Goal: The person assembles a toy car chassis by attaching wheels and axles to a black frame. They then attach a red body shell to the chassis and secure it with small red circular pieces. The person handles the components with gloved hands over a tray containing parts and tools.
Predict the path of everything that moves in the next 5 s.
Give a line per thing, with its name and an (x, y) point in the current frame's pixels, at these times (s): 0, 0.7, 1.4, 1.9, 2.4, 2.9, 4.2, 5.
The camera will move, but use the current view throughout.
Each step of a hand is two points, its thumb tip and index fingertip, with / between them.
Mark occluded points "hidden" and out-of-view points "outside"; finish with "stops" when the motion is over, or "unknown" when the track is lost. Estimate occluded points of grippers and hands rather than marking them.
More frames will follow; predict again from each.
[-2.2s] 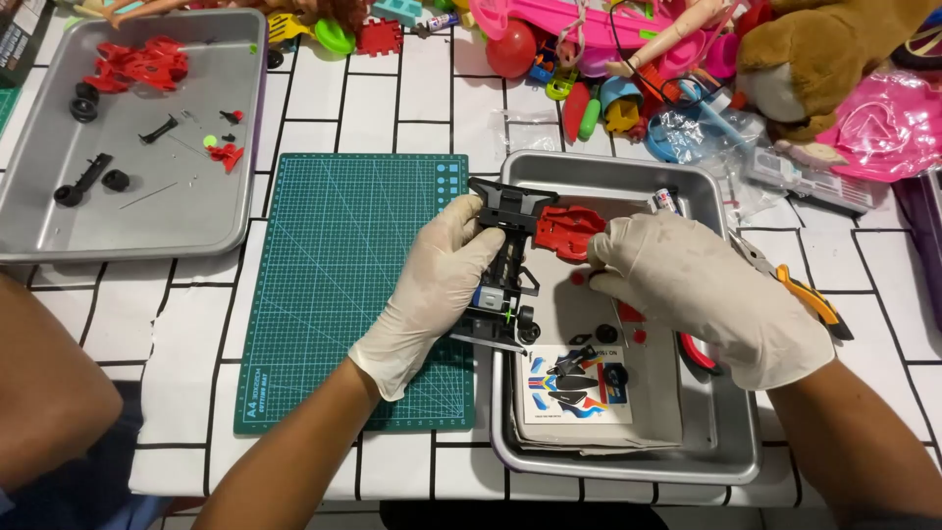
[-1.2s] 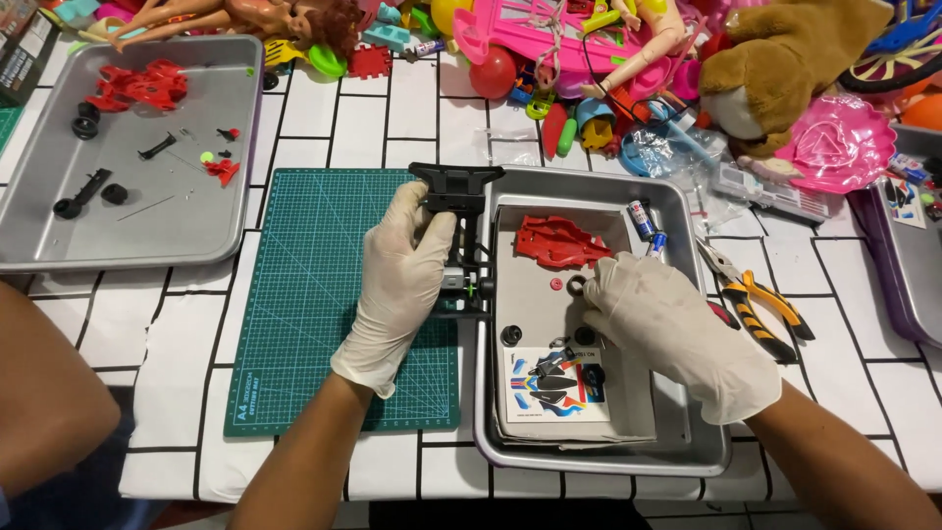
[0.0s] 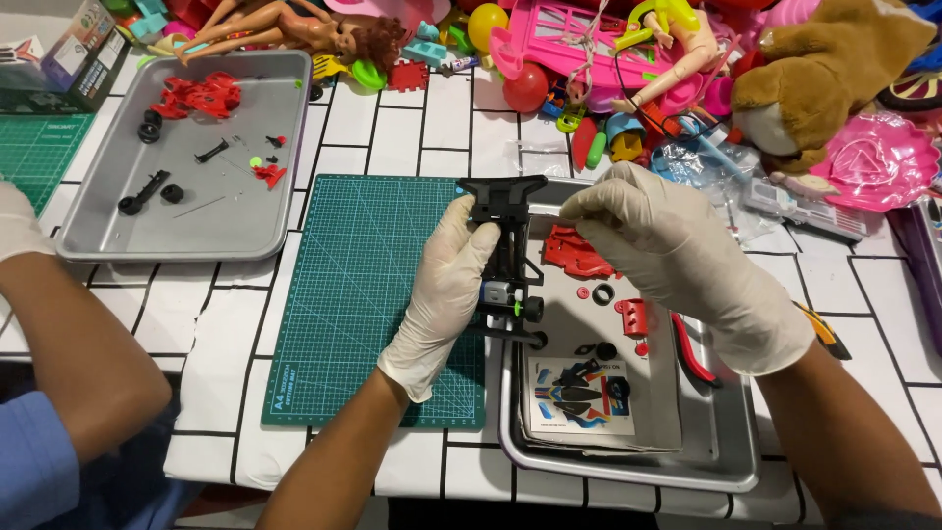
thin metal axle: (561, 219) (550, 223) (546, 222) (533, 223) (524, 227) (521, 227) hidden hidden
small black wheel hub: (537, 340) (537, 340) (537, 340) (537, 340) (537, 340) (537, 340) (537, 340) (558, 220)
left hand: (494, 224)/(502, 199) (508, 238)/(510, 218) (506, 245)/(497, 211) (504, 247)/(492, 212) (513, 253)/(486, 212) (509, 250)/(487, 212) (479, 223)/(456, 210) (494, 232)/(473, 214)
right hand: (578, 224)/(565, 213) (561, 224)/(563, 217) (563, 220)/(556, 221) (561, 223)/(555, 226) (557, 226)/(556, 227) (562, 229)/(559, 219) (561, 325)/(555, 308) (552, 235)/(553, 199)

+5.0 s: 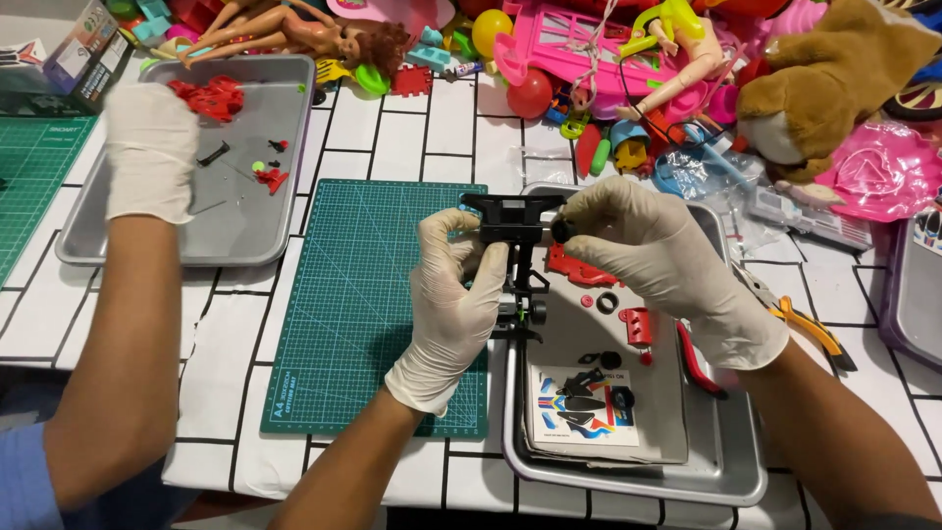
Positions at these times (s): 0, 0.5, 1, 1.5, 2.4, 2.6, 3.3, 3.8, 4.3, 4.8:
left hand: (497, 241)/(476, 223) (501, 245)/(484, 228) (500, 243)/(484, 230) (500, 246)/(486, 233) (505, 244)/(497, 238) (508, 240)/(490, 228) (495, 245)/(480, 235) (500, 244)/(487, 239) (500, 241)/(476, 225) (499, 239)/(479, 218)
right hand: (556, 245)/(557, 209) (557, 246)/(560, 216) (554, 245)/(555, 219) (552, 245)/(553, 223) (555, 241)/(559, 224) (551, 244)/(557, 224) (553, 243)/(561, 224) (550, 243)/(560, 228) (554, 229)/(554, 210) (544, 229)/(542, 206)

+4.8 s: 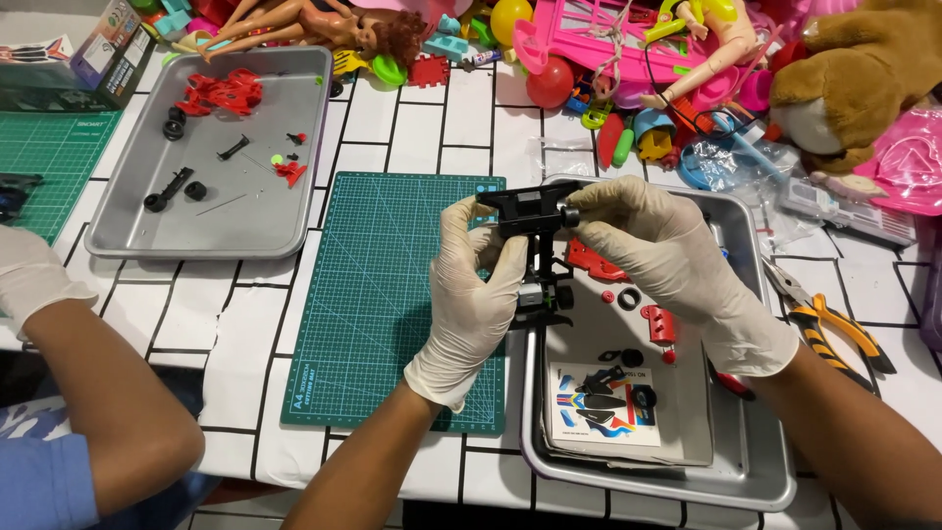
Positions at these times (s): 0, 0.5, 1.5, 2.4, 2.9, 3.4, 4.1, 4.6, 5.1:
black toy car chassis: (537, 255) (524, 239) (605, 308) (539, 205) (521, 192) (524, 197) (522, 201) (529, 202) (532, 200)
small black wheel hub: (570, 216) (539, 183) hidden (492, 253) (481, 252) (483, 256) (486, 262) stops
small black wheel hub: (631, 358) (631, 358) (631, 358) (621, 350) (582, 251) (567, 252) stops
left hand: (520, 232)/(500, 211) (515, 228)/(482, 194) (590, 344)/(572, 238) (520, 239)/(486, 170) (520, 233)/(485, 170) (527, 236)/(490, 171) (522, 239)/(486, 171) (528, 244)/(492, 175) (540, 249)/(484, 164)
right hand: (568, 223)/(566, 198) (544, 270)/(543, 243) (590, 259)/(584, 232) (623, 376)/(606, 344) (578, 278)/(578, 258) (565, 275)/(567, 253) (567, 266)/(563, 243) stops

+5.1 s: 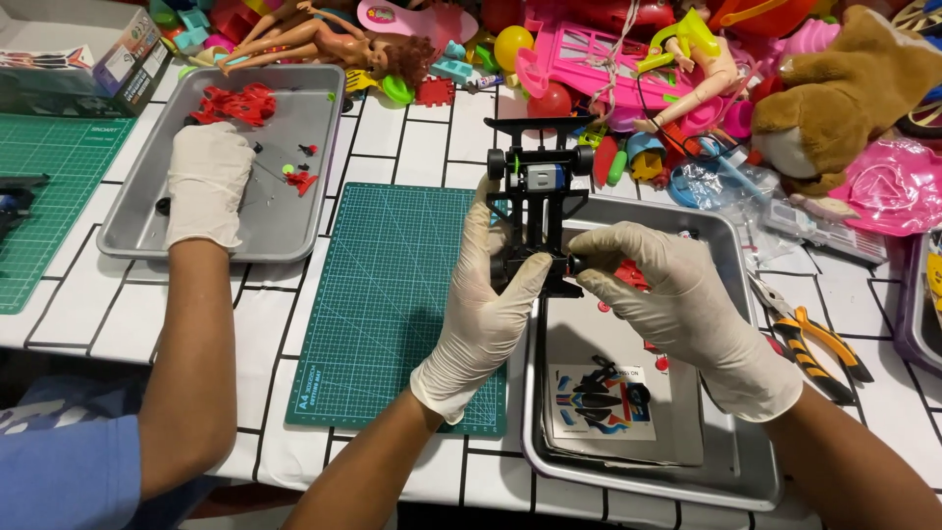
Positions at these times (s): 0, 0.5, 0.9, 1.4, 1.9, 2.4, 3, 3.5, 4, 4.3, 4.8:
small black wheel hub: (575, 265) (577, 267) (577, 269) (581, 265) (588, 260) stops
left hand: (547, 256)/(496, 177) (541, 254)/(498, 182) (541, 254)/(498, 183) (550, 256)/(496, 177) (549, 245)/(510, 177) (547, 265)/(522, 186) (550, 264)/(524, 190) (550, 265)/(538, 197) stops
right hand: (576, 273)/(573, 252) (577, 271)/(571, 250) (577, 269)/(571, 248) (585, 262)/(577, 248) (591, 266)/(583, 248) (589, 272)/(585, 251) (635, 247)/(593, 242) (653, 246)/(593, 221) (645, 247)/(592, 229) (665, 241)/(600, 199) (649, 236)/(594, 223)

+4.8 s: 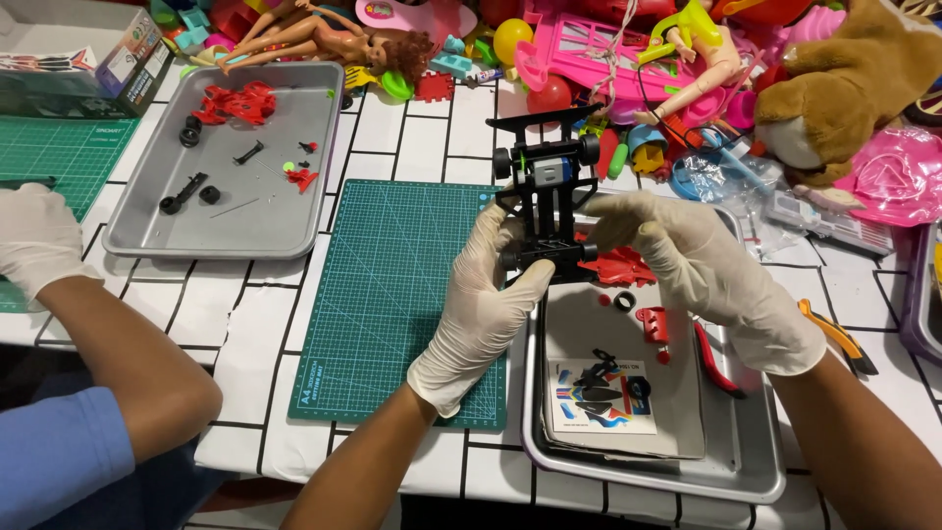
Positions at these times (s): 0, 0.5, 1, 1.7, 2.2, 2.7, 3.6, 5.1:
black toy car chassis: (548, 199) (551, 200) (546, 198) (550, 209) (539, 203) (539, 202) (537, 205) (558, 224)
small black wheel hub: (509, 261) (512, 261) (510, 261) (514, 264) (504, 258) (503, 261) hidden (583, 289)
black rubber tire: (624, 302) (624, 302) (624, 302) (619, 292) (587, 257) (585, 257) (583, 256) (613, 205)
left hand: (547, 259)/(530, 194) (549, 259)/(534, 201) (548, 260)/(532, 199) (547, 264)/(537, 191) (533, 262)/(522, 187) (536, 266)/(524, 194) (545, 262)/(530, 195) (592, 296)/(559, 231)
right hand: (642, 230)/(588, 218) (647, 242)/(594, 247) (617, 237)/(598, 229) (624, 305)/(621, 280) (585, 269)/(580, 239) (589, 266)/(591, 240) (583, 258)/(586, 237) (583, 329)/(614, 182)

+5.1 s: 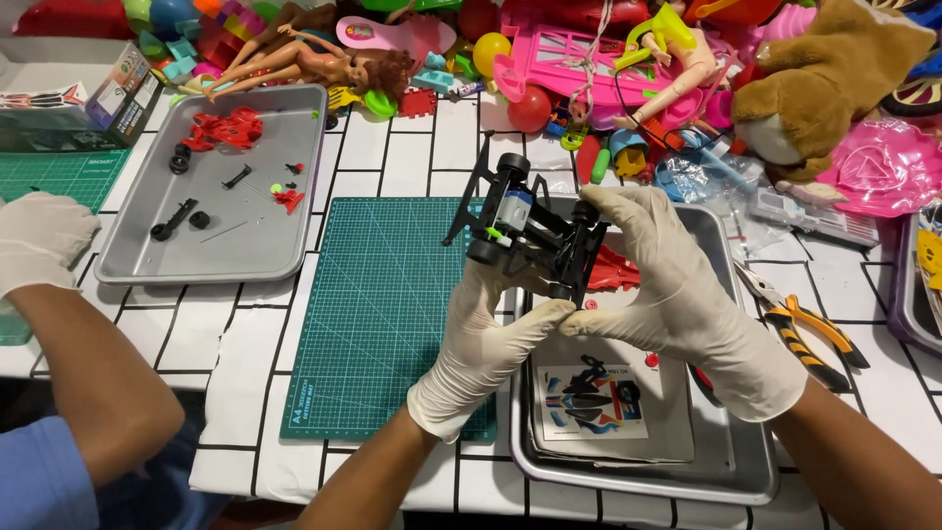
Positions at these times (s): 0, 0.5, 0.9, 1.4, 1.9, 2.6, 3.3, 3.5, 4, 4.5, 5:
black toy car chassis: (533, 233) (529, 238) (532, 249) (529, 248) (523, 241) (522, 235) (581, 320) (567, 308) (531, 283) (540, 298) (527, 297)
small black wheel hub: (561, 296) (557, 293) (562, 297) (566, 294) (563, 287) (570, 271) (565, 253) (563, 247) (559, 232) (582, 256) (564, 270)
black rubber tire: (586, 212) (584, 211) (584, 219) (585, 220) (577, 214) (568, 193) (529, 218) (517, 225) (486, 245) (500, 253) (490, 251)
black rubber tire: (627, 392) (627, 392) (627, 392) (627, 392) (627, 392) (627, 392) (627, 392) (627, 392) (626, 393) (618, 269) (582, 272)
left hand: (569, 303)/(532, 240) (542, 276)/(533, 240) (550, 282)/(541, 255) (548, 280)/(546, 252) (532, 265)/(530, 267) (540, 303)/(517, 264) (570, 288)/(576, 263) (545, 268)/(551, 259) (521, 250)/(509, 232) (531, 260)/(531, 238) (512, 255)/(525, 236)
right hand: (564, 336)/(586, 189) (563, 299)/(586, 189) (568, 307)/(583, 200) (561, 295)/(581, 203) (555, 299)/(580, 193) (604, 237)/(596, 188) (585, 264)/(578, 234) (592, 251)/(582, 207) (622, 404)/(621, 377) (610, 296)/(605, 262) (569, 286)/(580, 253)

